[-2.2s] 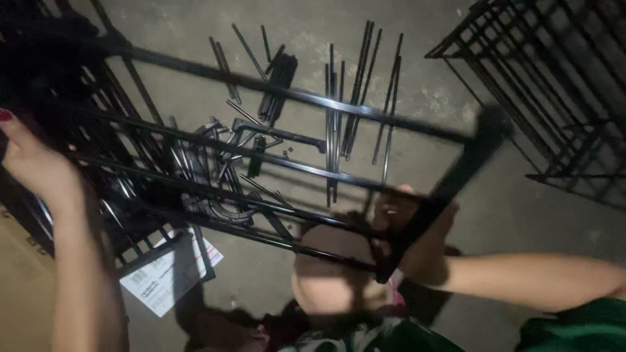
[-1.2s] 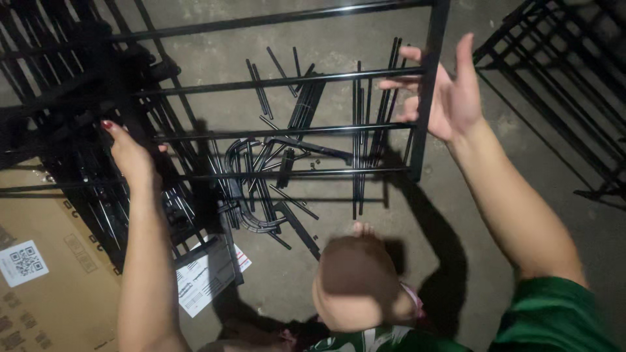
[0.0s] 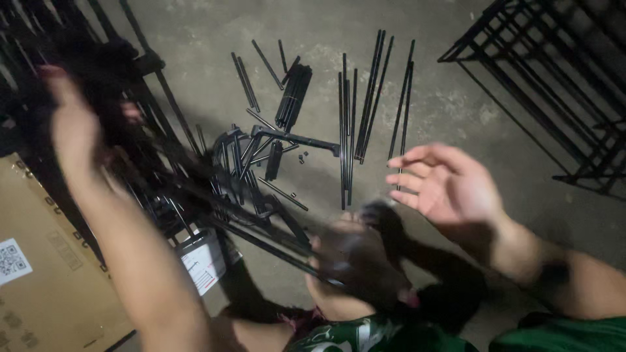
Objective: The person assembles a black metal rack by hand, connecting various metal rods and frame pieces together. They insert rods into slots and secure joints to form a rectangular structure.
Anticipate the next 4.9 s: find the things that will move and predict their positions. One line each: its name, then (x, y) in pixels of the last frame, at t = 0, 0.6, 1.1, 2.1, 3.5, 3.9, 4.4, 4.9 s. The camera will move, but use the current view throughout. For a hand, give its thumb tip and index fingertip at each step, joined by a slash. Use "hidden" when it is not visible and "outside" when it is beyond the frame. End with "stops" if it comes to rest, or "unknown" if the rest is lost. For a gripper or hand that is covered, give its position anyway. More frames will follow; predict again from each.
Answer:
assembled black shelf panel: (176, 176) (264, 178) (252, 178) (212, 158) (203, 154) (190, 139) (184, 128) (205, 134)
left hand: (45, 76)/(103, 74) (9, 93)/(26, 65) outside/(38, 94) (29, 72)/(39, 61) (15, 79)/(52, 96) (81, 81)/(72, 77) (44, 184)/(68, 172) (73, 197)/(75, 179)
right hand: (437, 143)/(409, 155) (479, 175)/(419, 198) (484, 185)/(412, 197) (475, 79)/(438, 73) (452, 129)/(403, 113) (382, 142)/(365, 146) (396, 115)/(352, 110) (399, 158)/(372, 157)

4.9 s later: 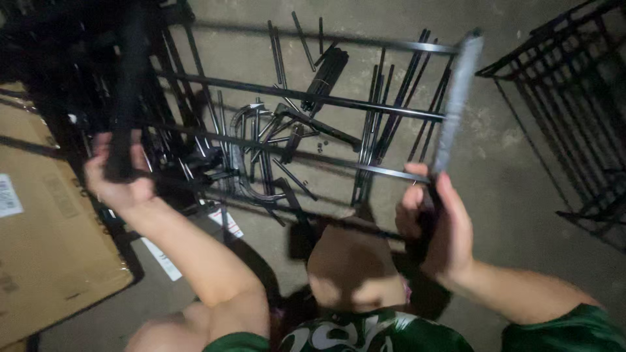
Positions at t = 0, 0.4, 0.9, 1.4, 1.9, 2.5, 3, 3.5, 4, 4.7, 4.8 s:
assembled black shelf panel: (245, 117) (260, 145) (166, 99) (181, 53) (180, 98) (111, 72) (91, 82) (79, 90) stops
black plastic connector bar: (321, 127) (321, 127) (321, 127) (321, 127) (321, 127) (321, 127) (321, 127) (321, 127) (295, 125) (258, 123) (257, 109)
long black metal rod: hidden hidden hidden hidden hidden hidden hidden hidden (351, 83) (360, 107) (357, 107)
long black metal rod: hidden hidden hidden hidden hidden hidden hidden hidden (347, 98) (359, 125) (354, 124)
left hand: (97, 156)/(101, 138) (84, 183)/(79, 167) (84, 176)/(71, 146) (23, 75)/(41, 60) outside (56, 81)/(40, 64) (29, 95)/outside (251, 129)/(250, 115) (263, 109)/(262, 103) (261, 105)/(261, 112) (256, 98)/(257, 101)
right hand: (445, 181)/(414, 174) (448, 208)/(421, 203) (413, 127)/(396, 122) (407, 128)/(391, 125) (311, 114)/(306, 116) (184, 114)/(191, 112) (169, 138)/(170, 122) (333, 147)/(324, 134) (314, 123)/(310, 109) (350, 134)/(365, 134) (350, 131)/(360, 131)

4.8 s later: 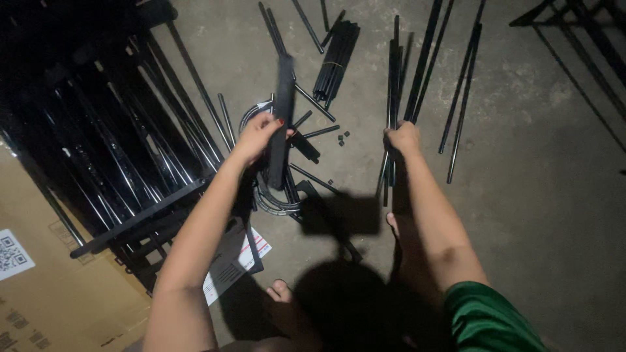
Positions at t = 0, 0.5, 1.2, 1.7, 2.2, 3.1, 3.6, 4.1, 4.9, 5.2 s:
black plastic connector bar: (281, 122) (236, 109) (241, 160) (222, 183) (205, 159) (206, 172) (186, 133) (192, 126) (207, 128) (211, 147)
long black metal rod: (393, 103) (336, 110) (362, 151) (340, 159) (305, 42) (335, 120) (236, 77) (273, 64) (336, 42) (336, 81)
long black metal rod: (391, 122) (343, 99) (389, 159) (355, 129) (343, 173) (331, 168) (301, 113) (271, 59) (345, 91) (336, 125)
long black metal rod: hidden (338, 166) (338, 166) (338, 166) (338, 166) (338, 166) (338, 166) (303, 172) (293, 213) (310, 206)
left hand: (280, 120)/(281, 122) (239, 88)/(254, 94) (246, 138)/(255, 153) (234, 160)/(239, 170) (179, 120)/(209, 133) (197, 140)/(216, 145) (171, 131)/(199, 136) (177, 125)/(198, 121) (200, 130)/(219, 140) (205, 143)/(220, 152)
right hand: (387, 130)/(399, 128) (358, 138)/(353, 141) (407, 176)/(413, 171) (383, 177)/(387, 180) (382, 194)/(369, 171) (360, 175)/(346, 159) (362, 161)/(380, 156) (373, 179)/(367, 167) (376, 185)/(350, 168) (362, 175)/(338, 163)

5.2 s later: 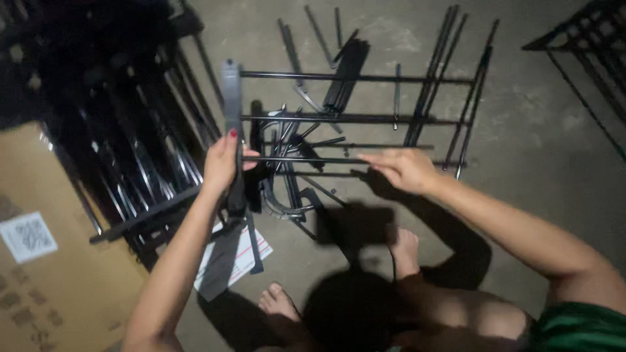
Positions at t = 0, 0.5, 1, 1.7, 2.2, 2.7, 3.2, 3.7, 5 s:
black plastic connector bar: (234, 137) (180, 84) (181, 94) (164, 88) (172, 87) (191, 94) (186, 71) (295, 79) (304, 97)
long black metal rod: (357, 78) outside outside outside outside (318, 14) (368, 42) hidden (242, 20)
long black metal rod: (354, 119) (301, 1) outside outside (233, 21) (316, 62) (322, 80) hidden (231, 68)
long black metal rod: (354, 160) (342, 45) (306, 34) (288, 2) (314, 24) (314, 115) (275, 128) hidden hidden
long black metal rod: hidden (420, 83) (420, 83) (357, 79) (321, 148) (324, 155) (261, 166) hidden hidden
left hand: (231, 131)/(242, 142) (195, 110)/(215, 115) (193, 113)/(214, 119) (177, 105)/(203, 107) (180, 107)/(209, 112) (191, 119)/(210, 131) (191, 79)/(200, 96) (287, 31)/(266, 27) (306, 88)/(296, 96)
right hand: (377, 166)/(355, 153) (393, 110)/(406, 96) (401, 119)/(411, 113) (371, 164)/(367, 155) (386, 159)/(370, 146) (396, 159)/(372, 144) (383, 127)/(373, 109) (335, 94)/(309, 56) (311, 115)/(309, 105)

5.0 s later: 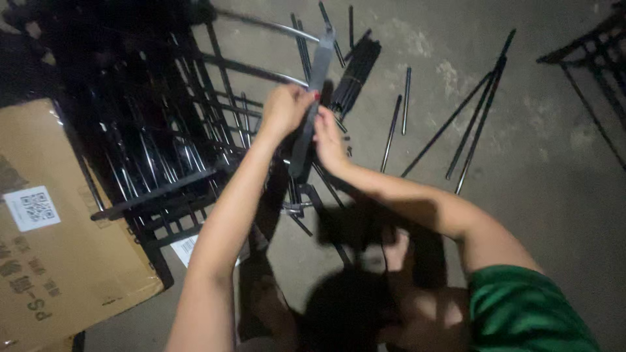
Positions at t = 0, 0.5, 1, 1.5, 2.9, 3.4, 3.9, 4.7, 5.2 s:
black plastic connector bar: (313, 103) (290, 134) (273, 151) (276, 174) (308, 165) (294, 187) (271, 182) (319, 198) (369, 203)
long black metal rod: (259, 22) (209, 93) (199, 79) (207, 104) (221, 121) (234, 104) (216, 107) (244, 137) (281, 135)
long black metal rod: (245, 68) (216, 129) hidden hidden (216, 157) hidden hidden hidden hidden
long black metal rod: hidden (223, 165) hidden hidden (213, 188) hidden hidden hidden hidden
long black metal rod: hidden (229, 198) hidden hidden (210, 218) hidden hidden hidden hidden
long black metal rod: (388, 152) (385, 168) (401, 148) (416, 163) (345, 186) (345, 159) (394, 162) (441, 154) (473, 143)
left hand: (315, 95)/(305, 101) (290, 117)/(295, 127) (274, 131)/(282, 148) (280, 158)/(283, 173) (290, 141)/(279, 153) (315, 162)/(298, 162) (294, 152)/(280, 152) (335, 163)/(315, 166) (385, 187)/(389, 177)
right hand: (318, 121)/(317, 111) (380, 149)/(393, 151) (361, 129)/(350, 111) (364, 147)/(339, 131) (320, 172)/(318, 165) (344, 143)/(341, 141) (350, 147)/(341, 126) (405, 149)/(383, 133) (484, 158)/(460, 135)

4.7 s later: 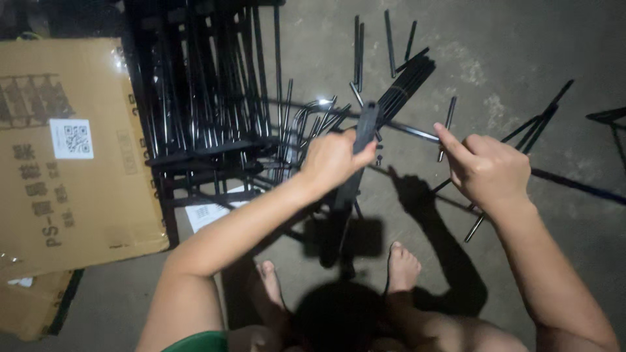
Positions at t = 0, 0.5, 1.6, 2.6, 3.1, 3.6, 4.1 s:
black plastic connector bar: (350, 181) (404, 196) (313, 181) (277, 122) (260, 130) (261, 137) (261, 128)
long black metal rod: (289, 104) (329, 108) (261, 90) (160, 83) (141, 103) (155, 88) (186, 59)
long black metal rod: hidden hidden (221, 120) (167, 121) (152, 141) (159, 125) (150, 97)
long black metal rod: hidden hidden (181, 144) (179, 157) (157, 178) (164, 164) (113, 137)
long black metal rod: hidden hidden (172, 181) (187, 186) (165, 212) (168, 198) (108, 177)
long black metal rod: (499, 159) (532, 157) (407, 166) (379, 58) (355, 56) (403, 71) (380, 102)
long black metal rod: (486, 154) (486, 154) (486, 154) (493, 133) (383, 158) (362, 150) (376, 156)
left hand: (375, 149)/(352, 148) (426, 183)/(431, 174) (339, 161)/(315, 150) (283, 132)/(260, 128) (271, 134)/(251, 131) (272, 138)/(259, 136) (271, 134)/(253, 132)
right hand: (452, 150)/(435, 128) (537, 175)/(516, 147) (391, 162)/(387, 152) (468, 149)/(470, 150) (394, 172)/(379, 152) (380, 164)/(366, 148) (391, 169)/(373, 150)

